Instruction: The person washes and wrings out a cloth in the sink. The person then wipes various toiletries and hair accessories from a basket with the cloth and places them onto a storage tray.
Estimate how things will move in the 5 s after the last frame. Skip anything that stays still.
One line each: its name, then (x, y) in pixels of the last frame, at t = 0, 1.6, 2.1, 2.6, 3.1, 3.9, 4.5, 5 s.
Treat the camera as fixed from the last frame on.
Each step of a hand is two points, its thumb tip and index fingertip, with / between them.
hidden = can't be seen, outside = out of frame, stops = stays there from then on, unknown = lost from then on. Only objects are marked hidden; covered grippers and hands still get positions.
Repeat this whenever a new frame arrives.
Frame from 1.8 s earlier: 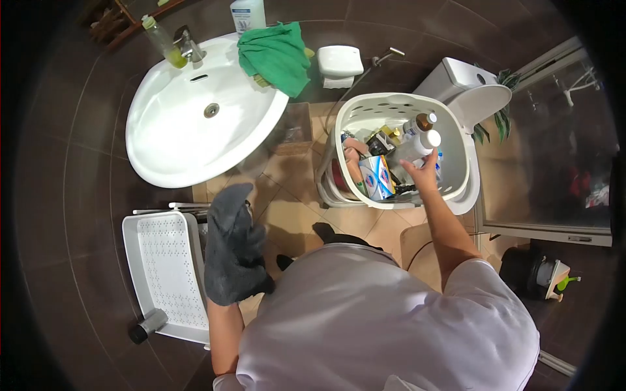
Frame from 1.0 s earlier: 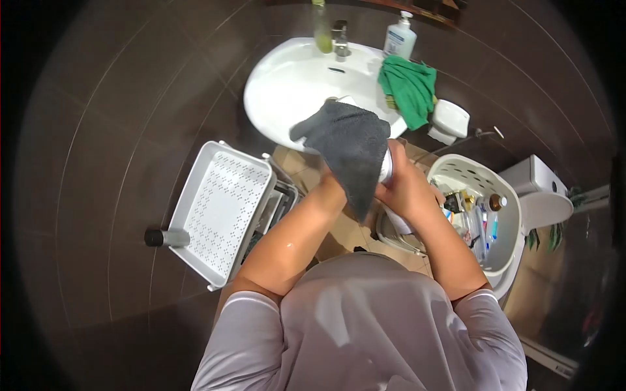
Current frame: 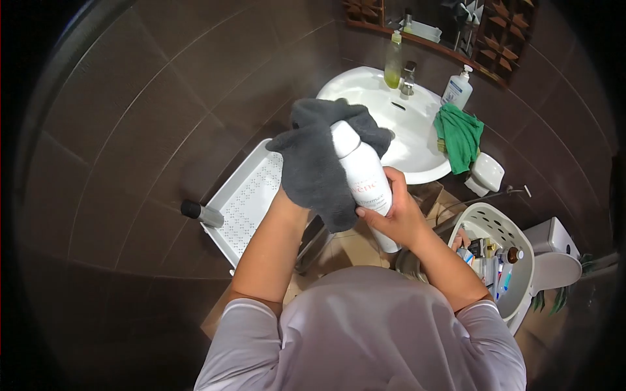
dark grey cloth: (315, 161) (309, 211) (314, 214) (316, 232) (335, 239) (327, 217) (269, 219) (180, 257)
white Avène spray can: (366, 183) (337, 215) (342, 212) (352, 216) (357, 213) (337, 147) (238, 156) (211, 194)
left hand: (357, 147)/(346, 114) (325, 184)/(344, 182) (357, 204)/(361, 203) (352, 193)/(366, 196) (356, 235)/(360, 229) (351, 201)/(347, 193) (278, 196)/(280, 193) (195, 238)/(193, 238)
right hand: (361, 211)/(379, 168) (580, 131)/(580, 88) unknown

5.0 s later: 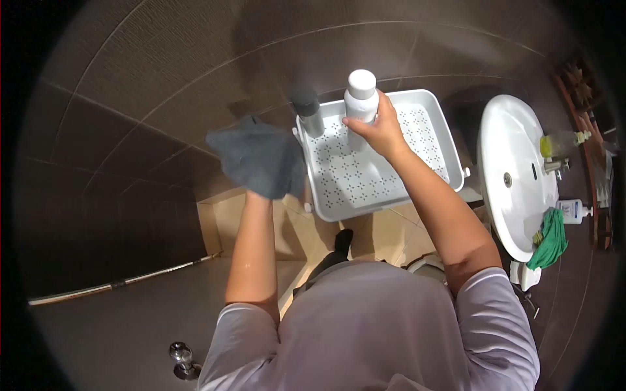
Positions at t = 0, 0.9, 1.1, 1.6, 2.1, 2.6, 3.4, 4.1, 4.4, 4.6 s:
dark grey cloth: (260, 158) (299, 148) (303, 145) (310, 172) (495, 267) (490, 282) (481, 285) stops
white Avène spray can: (361, 109) (303, 98) (306, 96) (308, 101) stops
left hand: (300, 147)/(296, 144) (321, 134)/(317, 125) (324, 129)/(322, 118) (350, 158)/(345, 136) (495, 273)/(506, 252) (486, 289)/(505, 263) (475, 294)/(495, 267) (473, 294)/(492, 264) (472, 295)/(490, 264) (477, 290)/(496, 263)
right hand: (349, 119)/(369, 86) (307, 112)/(301, 77) (316, 111)/(311, 72) (477, 234)/(486, 212) (495, 347)/(498, 355) (492, 338)/(493, 349) (464, 342)/(472, 336) (476, 329)/(495, 325) (481, 323)/(492, 322) (486, 322)/(493, 322)

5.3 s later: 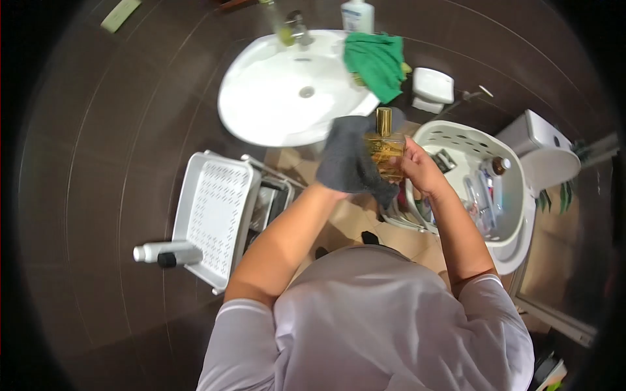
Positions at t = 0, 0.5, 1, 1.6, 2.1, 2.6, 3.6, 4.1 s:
dark grey cloth: (348, 156) (294, 167) (245, 178) (243, 186) (230, 214) (199, 220) (200, 232) (203, 232)
yellow glass perfume bottle with gold cap: (385, 152) (317, 160) (274, 190) (273, 202) (254, 198) (192, 180) (186, 196) (188, 206)
left hand: (376, 144)/(381, 136) (314, 152)/(313, 142) (252, 161)/(258, 149) (259, 192)/(259, 170) (245, 191)/(246, 174) (228, 191)/(209, 175) (205, 200)/(193, 190) (213, 207)/(203, 194)
right hand: (392, 155)/(387, 139) (321, 173)/(315, 157) (276, 183)/(272, 176) (270, 191)/(270, 187) (254, 191)/(253, 185) (197, 173)/(194, 155) (182, 169)/(182, 168) (181, 180)/(180, 179)

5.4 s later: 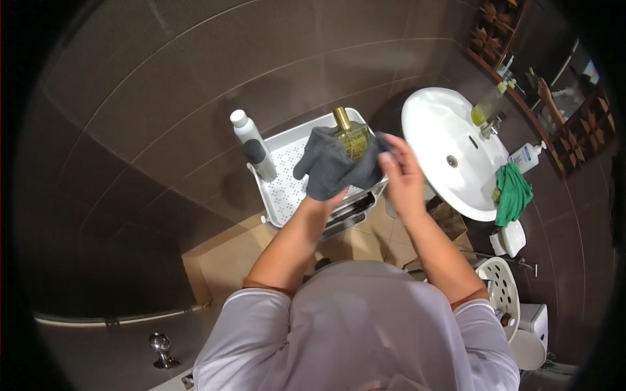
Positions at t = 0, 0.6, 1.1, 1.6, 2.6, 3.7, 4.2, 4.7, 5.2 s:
dark grey cloth: (331, 164) (331, 159) (330, 159) (330, 172) (346, 180) (319, 173) (295, 175) (290, 171) (292, 177)
yellow glass perfume bottle with gold cap: (351, 139) (347, 128) (354, 131) (353, 146) (376, 157) (352, 149) (328, 168) (316, 153) (300, 152)
left hand: (342, 144)/(354, 134) (336, 143)/(350, 131) (370, 152)/(363, 132) (365, 162)/(355, 139) (376, 170)/(367, 144) (360, 171)/(360, 146) (330, 162)/(328, 152) (311, 170)/(315, 150) (319, 172)/(317, 164)
right hand: (382, 156)/(385, 137) (339, 176)/(363, 131) (387, 162)/(403, 128) (377, 166)/(390, 137) (391, 182)/(400, 154) (352, 169)/(362, 148) (343, 181)/(340, 159) (329, 172)/(329, 151) (310, 174)/(312, 156)

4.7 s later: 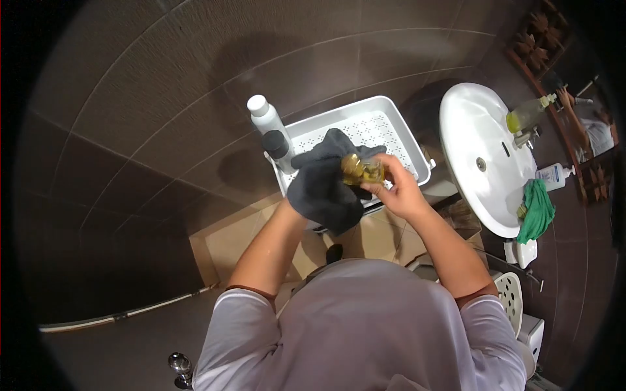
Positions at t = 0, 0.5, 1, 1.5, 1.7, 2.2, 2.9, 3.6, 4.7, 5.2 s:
dark grey cloth: (326, 183) (322, 179) (319, 208) (323, 244) (315, 244) (321, 243) (450, 250) (491, 275) (463, 250) (455, 256)
yellow glass perfume bottle with gold cap: (364, 170) (343, 161) (331, 167) (301, 178) (298, 180) (295, 173) stops
dark grey Dove Men soap box: (496, 299) (496, 299) (496, 299) (496, 299) (496, 299) (496, 299) (496, 299) (518, 306) (506, 276) (504, 274)
left hand: (351, 183)/(359, 161) (353, 177)/(352, 167) (354, 191)/(349, 181) (341, 245)/(347, 219) (336, 244)/(346, 212) (341, 239)/(350, 220) (451, 262)/(471, 255) (488, 289)/(500, 290) (488, 258)/(502, 233) (480, 258)/(490, 245)
right hand: (368, 182)/(371, 158) (343, 178)/(347, 157) (331, 183)/(338, 156) (308, 185)/(305, 167) (306, 187)/(302, 171) (303, 180)/(302, 155) (511, 308)/(516, 307) (515, 304)/(513, 305) (489, 278)/(499, 276) (484, 281)/(499, 270)

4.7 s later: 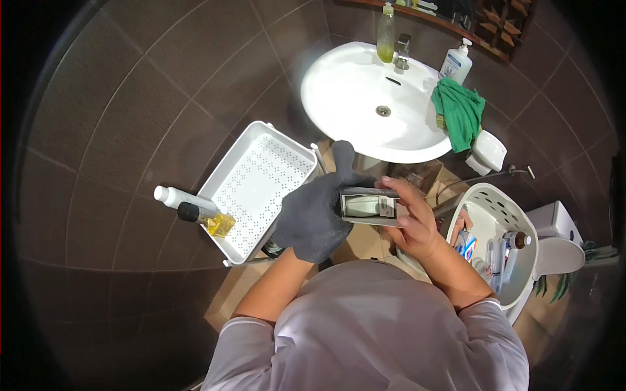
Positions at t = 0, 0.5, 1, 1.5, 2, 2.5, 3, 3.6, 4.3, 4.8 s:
dark grey cloth: (316, 210) (317, 220) (311, 228) (297, 218) (304, 211) (302, 210) (306, 210) (297, 214) (253, 246) (209, 269)
dark grey Dove Men soap box: (370, 206) (370, 203) (358, 206) (345, 210) (346, 198) (343, 176) (341, 180) (326, 189) (277, 218) (240, 245)
left hand: (361, 199)/(357, 164) (355, 204)/(356, 185) (353, 207)/(352, 192) (335, 205)/(334, 192) (337, 199)/(331, 171) (326, 191)/(312, 173) (329, 182)/(319, 170) (304, 186)/(307, 184) (278, 229)/(262, 220) (219, 251)/(212, 243)
right hand: (382, 216)/(384, 209) (375, 223)/(379, 203) (366, 223)/(365, 206) (345, 221)/(344, 196) (340, 200)/(341, 169) (340, 185)/(348, 154) (333, 190)/(354, 155) (315, 210)/(331, 184) (271, 232)/(267, 204) (236, 258)/(221, 227)

